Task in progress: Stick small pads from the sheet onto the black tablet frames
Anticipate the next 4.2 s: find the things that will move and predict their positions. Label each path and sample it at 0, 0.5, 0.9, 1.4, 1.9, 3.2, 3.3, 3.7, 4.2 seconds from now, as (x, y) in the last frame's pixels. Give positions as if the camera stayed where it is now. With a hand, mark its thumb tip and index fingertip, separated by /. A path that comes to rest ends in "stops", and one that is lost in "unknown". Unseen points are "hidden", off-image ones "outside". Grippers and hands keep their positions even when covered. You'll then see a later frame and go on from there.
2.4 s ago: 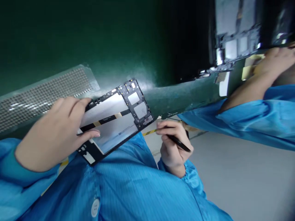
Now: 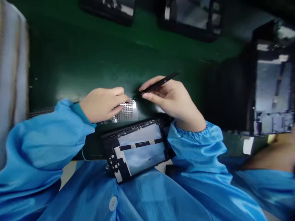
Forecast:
black tweezers: (159, 83) (152, 87) (148, 138) (157, 131) (149, 99) (156, 145) (156, 145) (154, 143) (154, 142)
left hand: (122, 106)/(127, 102) (125, 107)/(126, 103) (123, 105)/(125, 104) (121, 106)/(125, 104) (119, 107)/(123, 107) stops
right hand: (139, 95)/(140, 89) (134, 101)/(136, 94) (134, 139)/(135, 135) (131, 131)/(130, 124) (129, 110)/(134, 104) (137, 143)/(138, 139) (137, 143)/(138, 138) (135, 142)/(136, 137) (134, 139)/(136, 135)

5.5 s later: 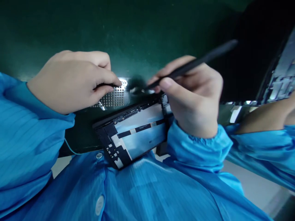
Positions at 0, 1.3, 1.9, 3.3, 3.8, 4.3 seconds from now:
black tweezers: (191, 65) (155, 70) (201, 105) (214, 135) (208, 145) hidden
black tablet frame: (136, 131) (136, 131) (136, 131) hidden (153, 126) (165, 144)
right hand: (153, 86)/(157, 78) (128, 87)/(132, 82) (168, 103)/(172, 100) (196, 133)/(196, 132) (179, 139)/(188, 138) (160, 152)/(164, 141)

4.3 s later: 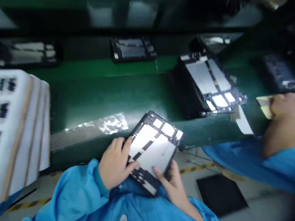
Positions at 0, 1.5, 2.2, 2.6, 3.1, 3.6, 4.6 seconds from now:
black tweezers: hidden (167, 106) (131, 110) (133, 112) (132, 107) (127, 108) (126, 141)
black tablet frame: (152, 152) (64, 67) (64, 67) (64, 67) hidden hidden hidden
black tablet frame: (30, 52) (127, 118) (130, 150) stops
left hand: (140, 158)/(130, 135) (92, 115)/(89, 105) (119, 127)/(115, 131) (117, 126)/(124, 124) (115, 119)/(119, 119) stops
right hand: (156, 164)/(160, 156) (151, 113)/(160, 105) (121, 117)/(125, 116) (124, 117)/(126, 117) (123, 114)/(124, 113) (118, 119)/(120, 116) (115, 145)/(114, 140)

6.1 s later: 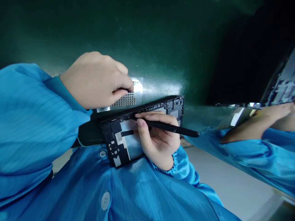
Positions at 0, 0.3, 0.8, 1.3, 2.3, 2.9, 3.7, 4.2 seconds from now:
black tweezers: (167, 127) (194, 91) (167, 84) (201, 113) (171, 83) (207, 111) (168, 90) (209, 152)
black tablet frame: (142, 131) (142, 131) (142, 131) (142, 131) (142, 131) (142, 131) (142, 131) (162, 133)
left hand: (124, 85)/(124, 90) (123, 86)/(127, 89) (123, 86)/(127, 89) (127, 82)/(126, 88) (126, 86)/(127, 87) (133, 88)/(127, 88) (127, 87)/(125, 87) (145, 145)/(132, 114)
right hand: (136, 122)/(143, 121) (149, 98)/(154, 93) (136, 104)/(147, 91) (171, 108)/(176, 107) (146, 99)/(151, 94) (174, 106)/(180, 105) (143, 102)/(147, 96) (191, 146)/(195, 146)

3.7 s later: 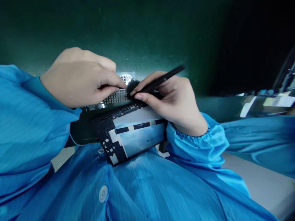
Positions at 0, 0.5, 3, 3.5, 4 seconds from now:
black tweezers: (158, 82) (210, 146) hidden hidden hidden
clear sheet of small pads: (114, 95) (114, 95) hidden hidden (46, 80)
black tablet frame: (134, 130) (159, 129) hidden hidden hidden
left hand: (117, 83)/(118, 83) (139, 141)/(126, 111) unknown
right hand: (131, 97)/(137, 90) (191, 140)/(195, 141) unknown

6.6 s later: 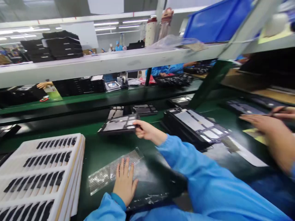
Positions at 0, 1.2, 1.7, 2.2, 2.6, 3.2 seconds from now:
black tweezers: hidden hidden hidden (190, 172) (158, 146) (142, 144)
clear sheet of small pads: (114, 171) (119, 174) (124, 165) (124, 165) (121, 165) (113, 169)
black tablet frame: (145, 110) (137, 113) (133, 122) (158, 187) (158, 193) (158, 193)
left hand: (141, 182)/(137, 166) (152, 192)/(140, 170) (135, 164)/(134, 159) (141, 203)/(122, 182) (136, 158)/(139, 158) (135, 161)/(136, 159)

